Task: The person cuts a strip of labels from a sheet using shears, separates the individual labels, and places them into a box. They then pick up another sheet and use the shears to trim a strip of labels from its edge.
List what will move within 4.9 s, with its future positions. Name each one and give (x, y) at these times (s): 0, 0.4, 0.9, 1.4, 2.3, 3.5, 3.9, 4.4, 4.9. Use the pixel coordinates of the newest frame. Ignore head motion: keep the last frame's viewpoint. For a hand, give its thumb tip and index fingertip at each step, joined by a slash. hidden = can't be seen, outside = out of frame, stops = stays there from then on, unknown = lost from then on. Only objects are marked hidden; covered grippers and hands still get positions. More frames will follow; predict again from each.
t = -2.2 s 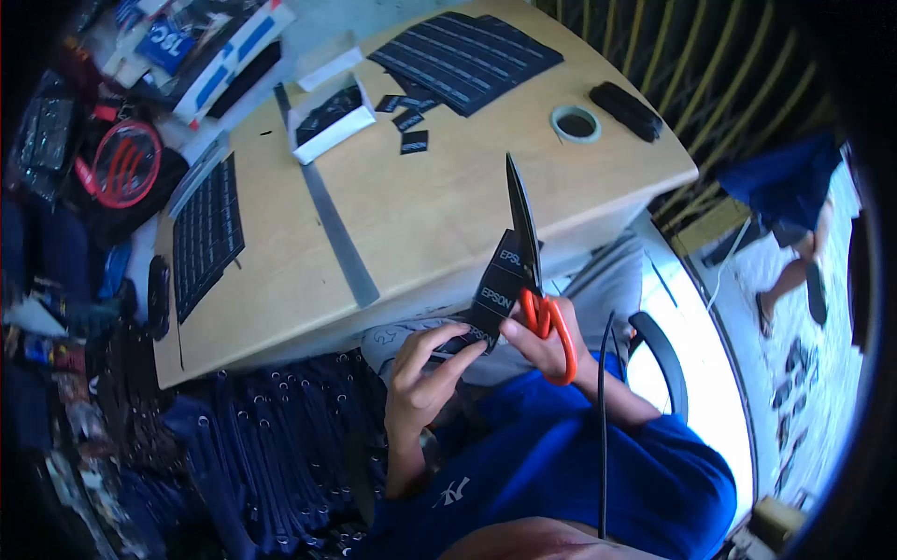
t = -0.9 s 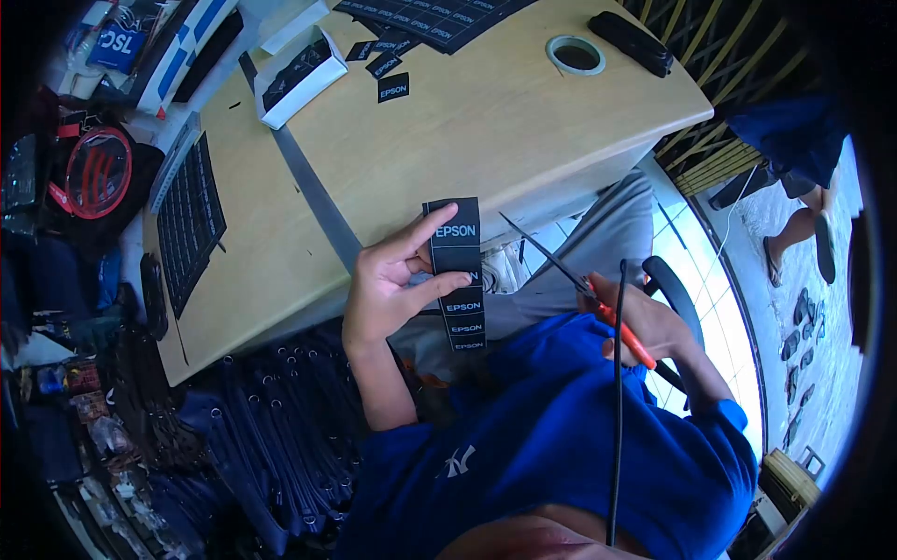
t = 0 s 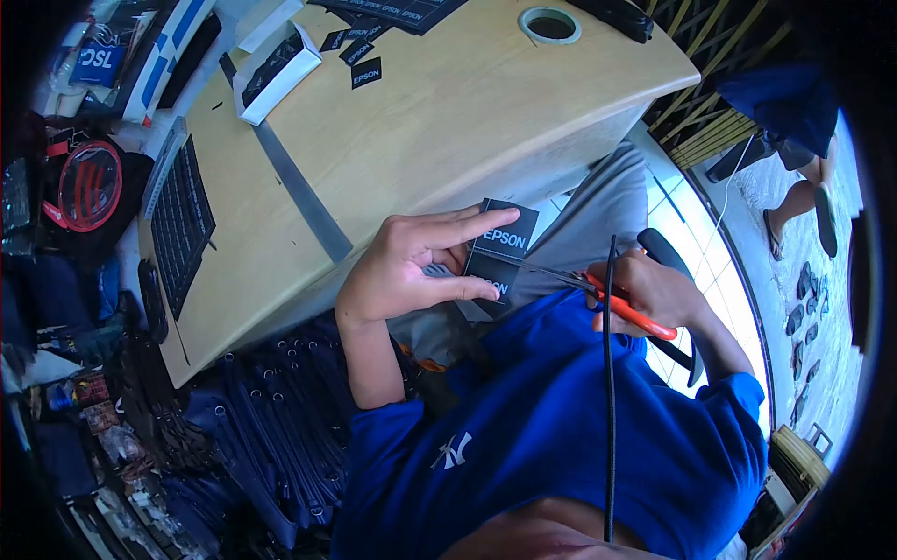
orange-handled shears: (589, 284) (589, 285) (587, 285) (586, 285) (517, 273) (555, 312) (574, 308) stops
strip of black EPSON labels: (493, 266) (495, 266) (488, 276) (391, 185) (460, 316) (450, 308) (480, 325) (491, 329) (493, 328)
single black EPSON label: hidden hidden (504, 220) (364, 76) hidden hidden hidden hidden hidden
left hand: (487, 293)/(506, 213) (487, 294)/(508, 215) (488, 284)/(507, 205) (384, 138)/(355, 69) (466, 319)/(432, 261) (461, 319)/(432, 261) (482, 347)/(469, 277) (491, 353)/(490, 284) (494, 353)/(492, 279)
right hand: (598, 332)/(611, 305) (591, 325)/(613, 308) (587, 322)/(618, 310) (586, 325)/(615, 309) (478, 323)/(480, 296) (566, 360)/(547, 309) (580, 353)/(575, 316) (585, 352)/(589, 322) (581, 343)/(608, 323)

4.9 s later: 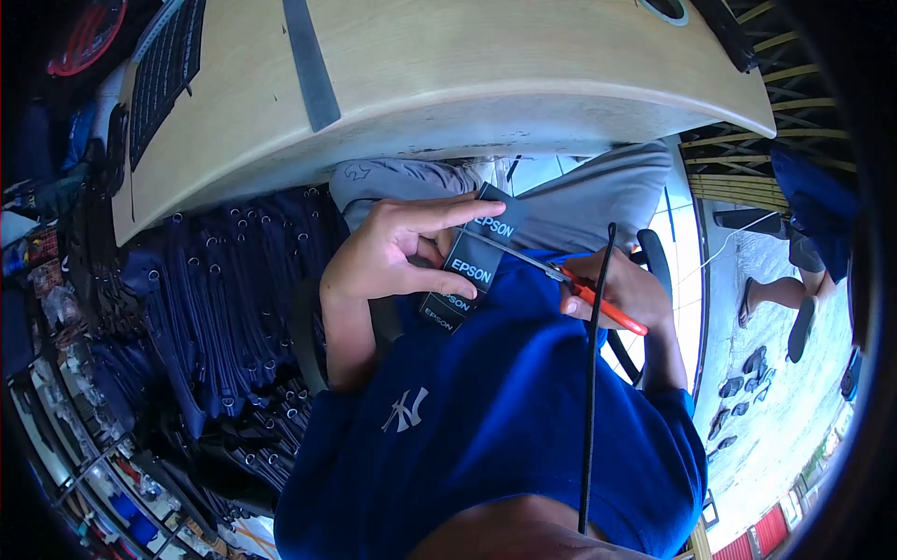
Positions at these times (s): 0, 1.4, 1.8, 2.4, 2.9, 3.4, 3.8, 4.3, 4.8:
orange-handled shears: (568, 280) (579, 258) (564, 195) (559, 208) (584, 273) (584, 272) (583, 271) (582, 272) (590, 275)
strip of black EPSON labels: (472, 262) (410, 24) (503, 207) (489, 181) (452, 201) (485, 249) (485, 247) (481, 237) (455, 163)
left hand: (462, 289)/(491, 207) (424, 6)/outside (521, 209)/(510, 95) (483, 218)/(482, 145) (436, 248)/(450, 143) (464, 285)/(512, 192) (463, 282)/(517, 197) (455, 262)/(515, 192) (443, 177)/(482, 74)
right hand: (559, 315)/(588, 305) (558, 306)/(566, 281) (509, 232)/(523, 191) (522, 255)/(529, 222) (591, 332)/(573, 270) (589, 333)/(599, 296) (590, 330)/(597, 295) (572, 311)/(601, 296) (578, 308)/(605, 300)

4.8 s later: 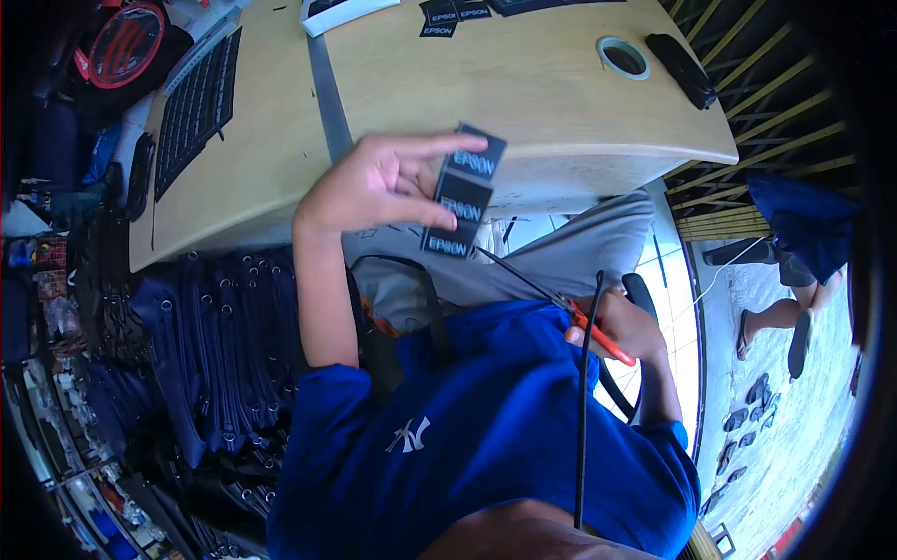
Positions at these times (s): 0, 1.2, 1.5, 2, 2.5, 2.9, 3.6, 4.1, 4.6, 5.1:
orange-handled shears: (573, 311) (537, 240) (531, 251) (565, 306) (559, 317) (559, 317) (554, 311) (544, 329) (548, 323) (554, 305)
strip of black EPSON labels: (455, 217) (489, 235) (476, 243) (448, 238) (478, 262) (484, 262) (467, 272) (440, 121) (438, 72) (438, 72)
single black EPSON label: (475, 154) (455, 54) stops
left hand: (446, 228)/(476, 145) (483, 280)/(464, 214) (473, 278)/(473, 215) (427, 281)/(445, 210) (455, 298)/(490, 233) (460, 295)/(504, 236) (455, 287)/(496, 228) (433, 144)/(452, 97) (455, 32)/outside (488, 28)/(462, 5)
right hand: (563, 338)/(590, 334) (499, 261)/(510, 251) (495, 288)/(508, 268) (562, 360)/(552, 315) (557, 370)/(559, 334) (551, 363)/(559, 337) (542, 342)/(569, 333) (537, 352)/(563, 352) (539, 342)/(559, 346) (554, 324)/(568, 341)

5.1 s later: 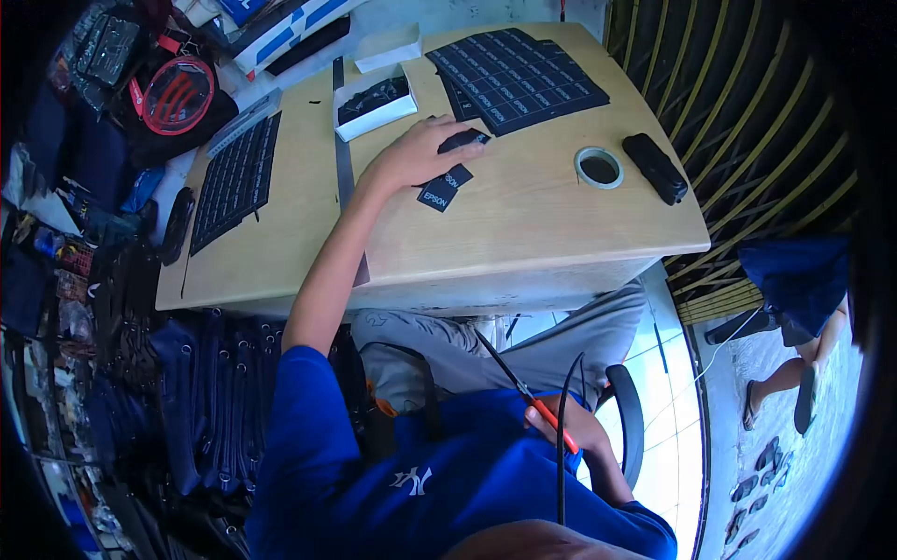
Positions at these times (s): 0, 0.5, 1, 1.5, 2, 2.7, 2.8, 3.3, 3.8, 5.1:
orange-handled shears: (530, 396) (544, 388) (543, 387) (545, 393) (549, 388) (531, 389) (530, 390) (526, 392) (530, 387) (534, 370)
bunch of cut black labels: (460, 141) (449, 171) (420, 199) (385, 130) hidden hidden hidden hidden hidden hidden
small bunch of cut black labels: hidden hidden hidden (450, 185) (450, 185) (458, 188) (456, 189) (468, 192) (371, 94) hidden
left hand: (480, 153)/(463, 126) (454, 216)/(464, 156) (427, 202)/(435, 179) (392, 128)/(389, 119) (384, 142)/(381, 100) (440, 214)/(467, 181) (442, 208)/(464, 186) (456, 198)/(460, 191) (374, 95)/(377, 88) (389, 85)/(381, 76)
right hand: (526, 412)/(543, 428) (537, 402)/(552, 418) (535, 400)/(554, 420) (540, 406)/(551, 422) (542, 404)/(552, 420) (524, 404)/(544, 420) (522, 402)/(544, 417) (518, 407)/(540, 421) (522, 402)/(541, 418) (530, 384)/(551, 390)

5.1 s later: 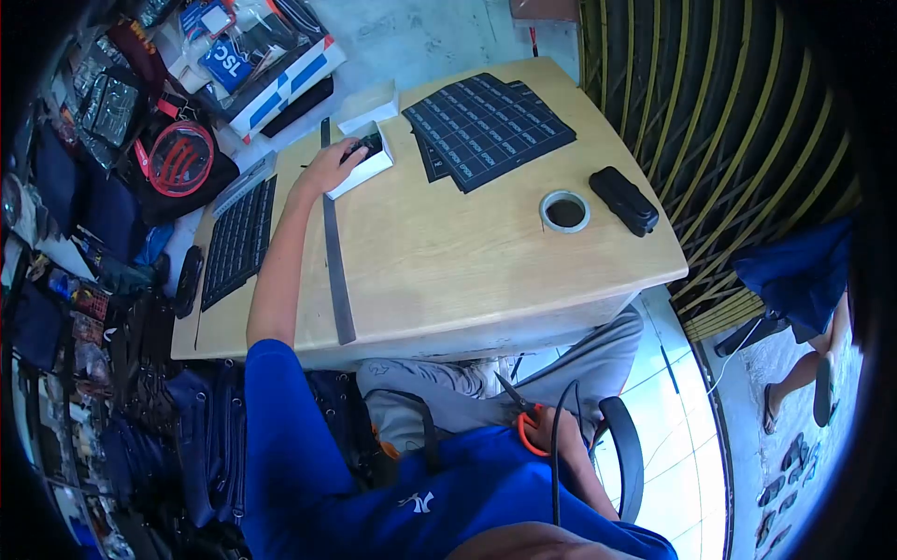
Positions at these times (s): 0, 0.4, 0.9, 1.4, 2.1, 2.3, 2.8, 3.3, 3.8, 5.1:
orange-handled shears: (526, 410) (528, 403) (529, 402) (531, 405) (530, 398) (528, 401) (526, 403) (520, 398) (523, 391) (509, 384)
sheet of black EPSON labels: (488, 129) (488, 129) (488, 129) (488, 129) (488, 129) (485, 123) (486, 126) (484, 126) (486, 99) (358, 216)
left hand: (364, 152)/(358, 142) (433, 133)/(424, 115) (504, 174)/(483, 138) (489, 158)/(490, 146) (503, 172)/(495, 150) (493, 159)/(491, 150) (503, 175)/(493, 153) (491, 157)/(488, 153) (433, 114)/(436, 110) (288, 356)/(333, 305)
right hand: (522, 424)/(544, 428) (522, 413)/(544, 417) (522, 412)/(543, 417) (524, 414)/(544, 417) (522, 405)/(543, 408) (521, 406)/(542, 407) (517, 410)/(539, 408) (516, 406)/(535, 406) (514, 398)/(536, 399) (502, 389)/(522, 394)

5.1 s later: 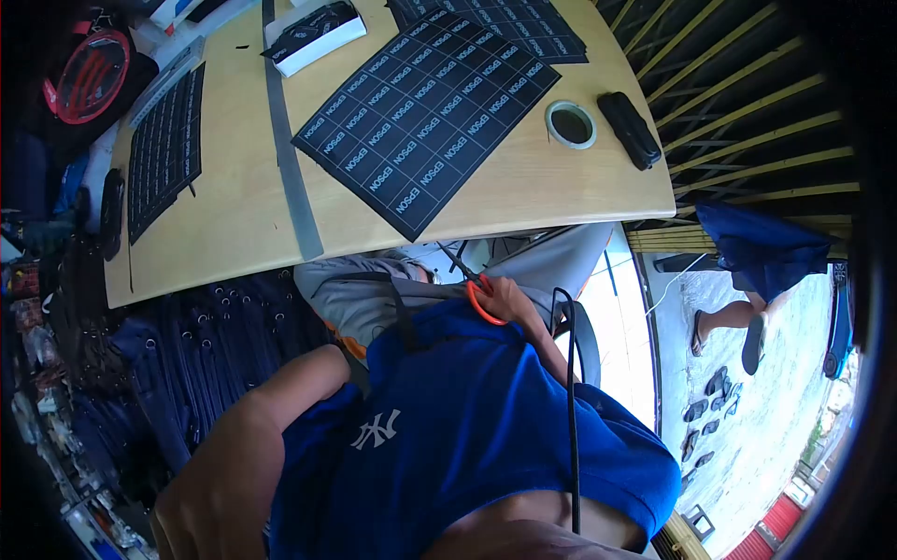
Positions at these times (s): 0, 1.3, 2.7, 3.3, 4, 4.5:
orange-handled shears: (476, 281) (507, 264) (538, 245) (539, 257) (534, 248) (550, 256)
sheet of black EPSON labels: (428, 122) (419, 155) (140, 248) (316, 99) (391, 123) (432, 138)
left hand: (336, 361)/(381, 261) (290, 250)/(298, 228) (61, 198)/(50, 182) outside (497, 62)/(510, 69) (524, 96)/(530, 62)
right hand: (472, 288)/(489, 291) (496, 302)/(481, 276) (504, 258)/(510, 261) (515, 267)/(514, 269) (511, 266)/(512, 265) (527, 265)/(529, 266)

